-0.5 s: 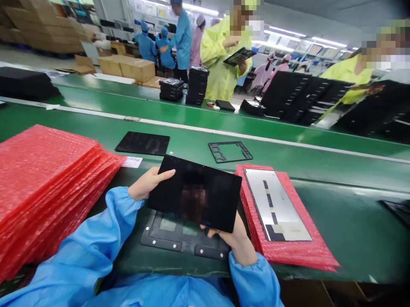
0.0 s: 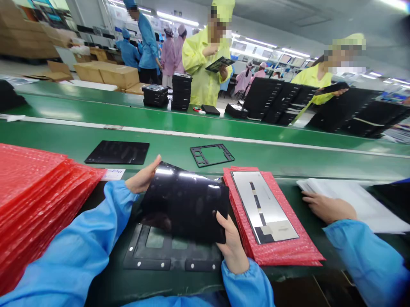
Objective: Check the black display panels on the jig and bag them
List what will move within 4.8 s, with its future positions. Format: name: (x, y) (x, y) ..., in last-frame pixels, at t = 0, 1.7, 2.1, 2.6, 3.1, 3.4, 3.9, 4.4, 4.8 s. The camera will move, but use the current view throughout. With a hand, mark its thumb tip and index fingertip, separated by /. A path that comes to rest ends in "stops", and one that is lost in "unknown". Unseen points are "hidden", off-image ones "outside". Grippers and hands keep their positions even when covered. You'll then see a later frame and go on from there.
black glossy display panel: (184, 203) (220, 180) (217, 180) (184, 223) (182, 230) (183, 229) (183, 229) (179, 228) (179, 226)
black plastic tablet frame: (212, 154) (175, 222) (180, 228) hidden hidden hidden hidden hidden hidden
left hand: (166, 159)/(175, 176) (140, 209)/(147, 197) (149, 214)/(152, 205) (145, 208)/(161, 201) (150, 222)/(152, 207) (151, 222)/(151, 207) (151, 224)/(150, 210) (151, 221)/(150, 211) (150, 233)/(152, 209)
right hand: (217, 213)/(214, 199) (232, 213)/(235, 201) (232, 214)/(238, 205) (214, 226)/(216, 211) (206, 233)/(218, 212) (206, 233)/(218, 213) (207, 234)/(218, 214) (206, 234)/(212, 217) (204, 242)/(209, 216)

